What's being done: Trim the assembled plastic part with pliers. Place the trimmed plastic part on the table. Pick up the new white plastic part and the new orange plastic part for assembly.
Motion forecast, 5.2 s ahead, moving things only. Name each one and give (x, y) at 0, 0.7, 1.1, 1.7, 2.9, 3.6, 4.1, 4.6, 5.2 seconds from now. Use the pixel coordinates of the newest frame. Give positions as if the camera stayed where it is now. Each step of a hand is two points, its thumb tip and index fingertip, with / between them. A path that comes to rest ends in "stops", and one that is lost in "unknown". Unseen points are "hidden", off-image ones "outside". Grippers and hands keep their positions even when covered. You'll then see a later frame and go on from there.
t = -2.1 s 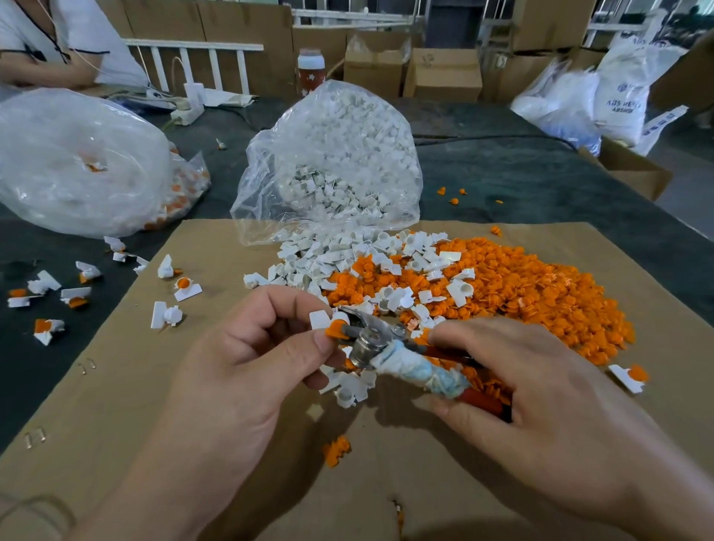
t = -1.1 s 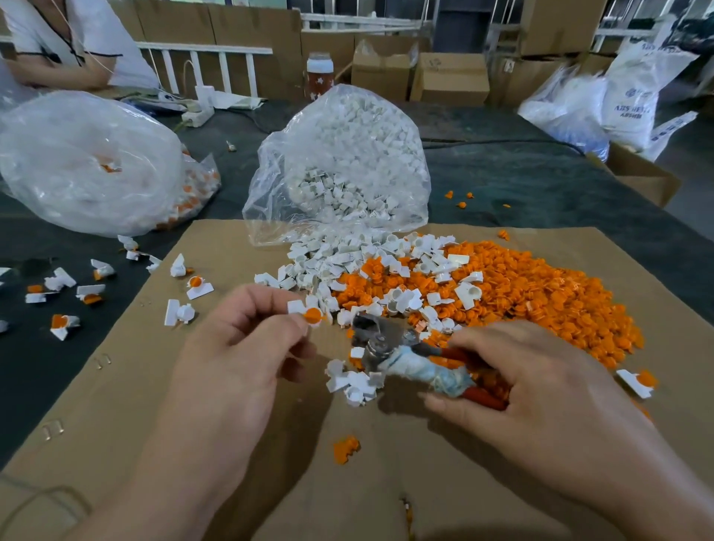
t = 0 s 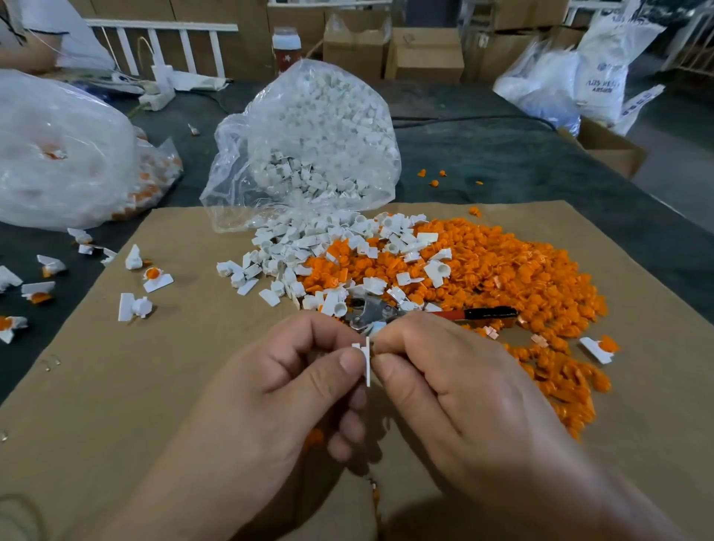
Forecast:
assembled white and orange plastic part: (365, 359) (369, 352) (372, 366) (81, 288) outside hidden hidden hidden hidden
white plastic part: hidden hidden hidden hidden (337, 340) (345, 343) (349, 337) (363, 342) (358, 342)
orange plastic part: hidden hidden hidden hidden (395, 331) (392, 328) (373, 337) (374, 342) (371, 345)
left hand: (364, 366)/(365, 368) (357, 369)/(361, 372) (370, 370)/(366, 357) (170, 269)/(215, 278) (339, 354)/(355, 332) (359, 369)/(363, 330) (369, 362)/(367, 336) (364, 366)/(368, 348) (381, 387)/(378, 355)
right hand: (375, 353)/(371, 372) (370, 368)/(370, 385) (376, 358)/(380, 387) (335, 408)/(334, 368) (402, 321)/(374, 312) (398, 321)/(376, 332) (390, 339)/(368, 327) (379, 347)/(365, 345) (375, 346)/(363, 349)

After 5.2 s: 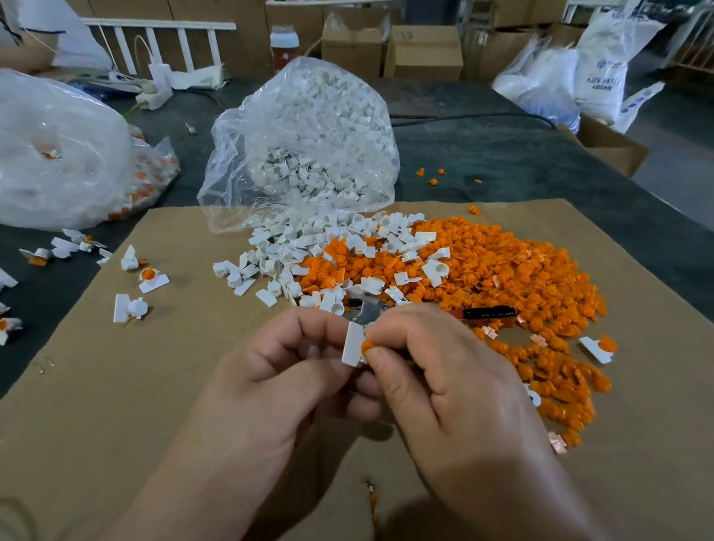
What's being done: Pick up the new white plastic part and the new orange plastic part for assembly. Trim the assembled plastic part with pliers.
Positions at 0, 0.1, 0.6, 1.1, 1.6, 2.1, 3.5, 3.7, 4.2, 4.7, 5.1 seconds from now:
red-handled pliers with taped grip: (374, 309) (374, 309) (374, 309) (374, 309) (397, 331) (427, 265) (376, 345) (372, 347) (397, 327) (406, 323) (406, 323)
white plastic part: (354, 344) (355, 342) (344, 343) (340, 345) (300, 320) (277, 301) (285, 304) (279, 302) (314, 336) (357, 346) (357, 362)
orange plastic part: (367, 347) (366, 350) (361, 356) (354, 357) (313, 327) (293, 307) (300, 317) (294, 315) (325, 348) hidden hidden
left hand: (377, 389)/(374, 357) (375, 391)/(384, 362) (360, 376)/(366, 360) (355, 380)/(355, 352) (327, 375)/(316, 340) (298, 337)/(293, 317) (287, 332)/(294, 317) (277, 325)/(290, 315) (312, 350)/(324, 349) (355, 350)/(360, 344) (358, 373)/(356, 370)
right hand: (371, 348)/(359, 350) (370, 347)/(359, 352) (360, 364)/(351, 357) (378, 363)/(354, 334) (410, 367)/(413, 295) (446, 329)/(423, 271) (417, 386)/(405, 371) (412, 383)/(417, 382) (400, 359)/(423, 307) (372, 351)/(372, 356) (363, 363)/(362, 379)

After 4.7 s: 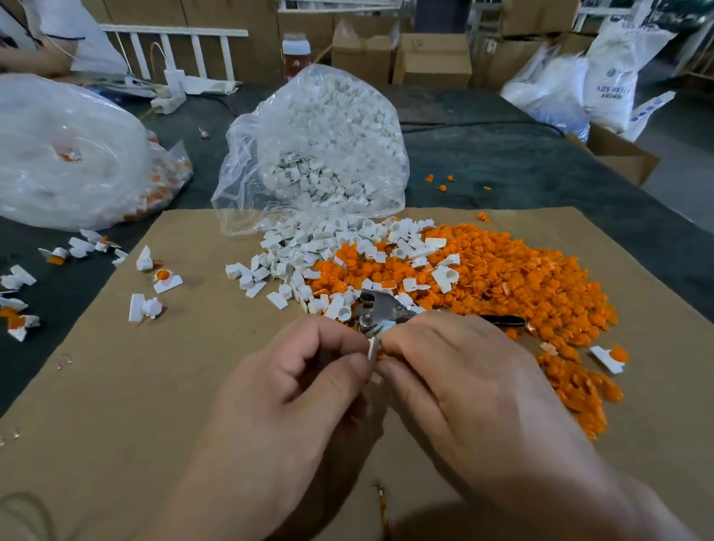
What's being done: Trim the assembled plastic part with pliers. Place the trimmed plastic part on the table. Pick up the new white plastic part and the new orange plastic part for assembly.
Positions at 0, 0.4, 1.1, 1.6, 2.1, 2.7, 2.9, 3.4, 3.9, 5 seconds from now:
white plastic part: (373, 349) (374, 366) (388, 372) (281, 288) (86, 302) (41, 337) stops
orange plastic part: hidden hidden hidden (295, 285) (98, 310) hidden hidden hidden hidden hidden
white plastic part: hidden hidden hidden (337, 340) (337, 340) (335, 350) (334, 353) (341, 357) (349, 364) (344, 362)
left hand: (368, 353)/(373, 348) (373, 376)/(369, 373) (385, 384)/(377, 373) (270, 295)/(267, 329) (243, 289)/(248, 304) (355, 378)/(359, 346) (340, 353)/(346, 330) (346, 365)/(352, 339) (355, 363)/(360, 354) (342, 357)/(356, 356)
right hand: (385, 356)/(383, 360) (376, 367)/(374, 382) (383, 354)/(394, 408) (374, 378)/(368, 350) (349, 400)/(353, 335) (342, 395)/(342, 337) (362, 377)/(361, 359) (362, 379)/(353, 339) (374, 368)/(381, 368) (338, 399)/(344, 350)

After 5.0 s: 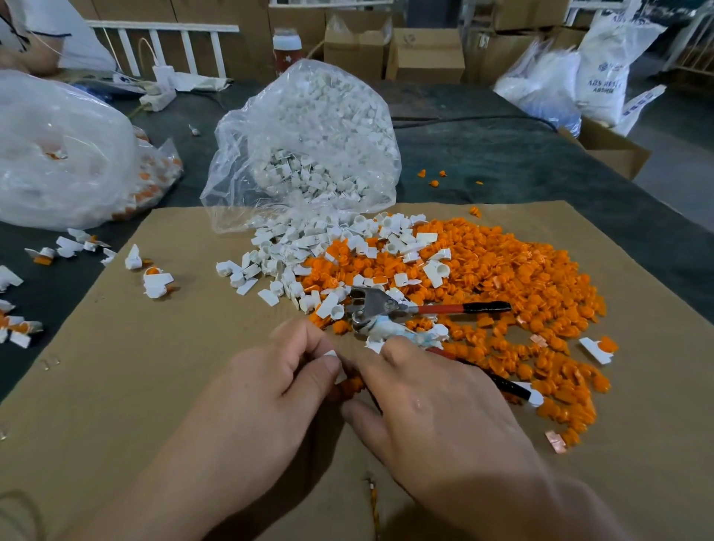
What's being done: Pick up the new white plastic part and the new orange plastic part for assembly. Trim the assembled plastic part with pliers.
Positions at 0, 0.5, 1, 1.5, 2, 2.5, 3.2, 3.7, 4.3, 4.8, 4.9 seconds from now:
red-handled pliers with taped grip: (411, 326) (411, 326) (411, 326) (411, 326) (411, 326) (411, 326) (411, 326) (411, 326) (388, 315) (400, 324) (402, 324)
white plastic part: (332, 357) (325, 347) (342, 336) (339, 335) (343, 338) (348, 351) (351, 364) (352, 365) (323, 334) (309, 330) (308, 328)
orange plastic part: (350, 386) (363, 362) (381, 330) (370, 340) (362, 347) (359, 361) (368, 383) (370, 383) (340, 343) (328, 338) (328, 336)
left hand: (332, 352)/(346, 351) (324, 340)/(336, 353) (342, 356)/(333, 364) (352, 369)/(345, 343) (391, 372)/(357, 333) (375, 384)/(366, 350) (362, 400)/(364, 369) (363, 388)/(372, 353) (336, 364)/(342, 341) (328, 357)/(334, 341) (325, 356)/(332, 340)
right hand: (328, 394)/(335, 346) (369, 349)/(351, 352) (385, 330)/(362, 323) (377, 340)/(361, 332) (368, 351)/(356, 345) (357, 370)/(354, 385) (370, 374)/(351, 346) (368, 364)/(363, 352) (401, 334)/(396, 305) (431, 350)/(423, 280) (434, 353)/(422, 285)

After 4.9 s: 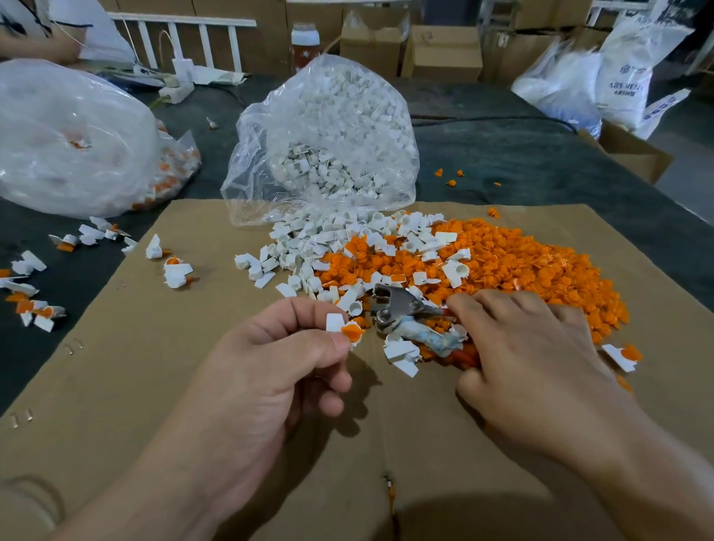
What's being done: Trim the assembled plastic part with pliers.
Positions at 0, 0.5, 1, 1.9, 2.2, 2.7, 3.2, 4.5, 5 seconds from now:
red-handled pliers with taped grip: (422, 323) (429, 297) (401, 335) (404, 345) (402, 345) (397, 346) (414, 332) (426, 316) (426, 316)
white plastic part: (337, 323) (311, 297) (303, 289) (314, 299) (311, 298) (310, 296) (342, 338) (393, 366) (390, 374)
orange plastic part: (351, 332) (325, 303) (318, 298) (329, 311) (325, 310) (323, 310) (355, 349) hidden hidden
left hand: (349, 352)/(356, 337) (331, 330)/(328, 305) (315, 321)/(316, 302) (318, 328)/(325, 308) (312, 327)/(320, 307) (312, 325)/(321, 307) (338, 354)/(351, 351) (396, 362)/(383, 353) (366, 365)/(375, 344)
right hand: (453, 353)/(442, 285) (437, 331)/(449, 302) (429, 373)/(408, 322) (428, 389)/(418, 363) (425, 388)/(438, 380) (418, 386)/(441, 389) (409, 364)/(432, 315) (390, 350)/(391, 385) (396, 363)/(397, 411)

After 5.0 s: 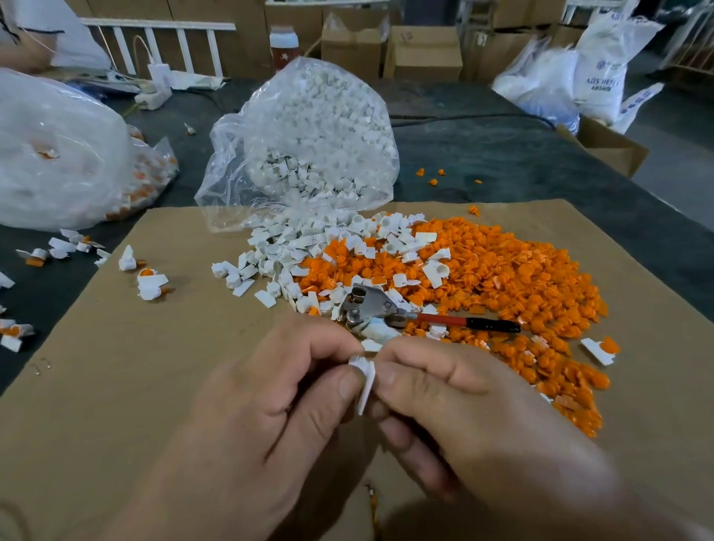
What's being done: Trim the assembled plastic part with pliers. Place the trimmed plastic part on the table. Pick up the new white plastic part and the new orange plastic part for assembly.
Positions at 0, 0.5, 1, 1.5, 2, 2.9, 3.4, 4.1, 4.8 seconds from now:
white plastic part: (364, 382) (273, 306) (42, 333) (31, 365) stops
orange plastic part: hidden (288, 304) (54, 322) (29, 352) stops
white plastic part: hidden hidden hidden hidden (270, 346) (310, 341) (323, 349) (332, 347) (348, 360)
orange plastic part: hidden (337, 397) (337, 397) hidden hidden (388, 341) (404, 328) (374, 339) (360, 368)
left hand: (337, 374)/(349, 351) (276, 310)/(279, 341) (217, 280)/(223, 266) (273, 341)/(284, 294) (288, 344)/(293, 348) (303, 320)/(341, 315) (324, 359)/(343, 335) (338, 354)/(335, 347) (362, 369)/(360, 343)
right hand: (367, 370)/(371, 420) (363, 385)/(378, 400) (326, 422)/(306, 378) (352, 392)/(319, 370) (360, 392)/(352, 391) (394, 340)/(364, 310) (399, 317)/(384, 305) (389, 342)/(379, 333) (358, 373)/(346, 365)

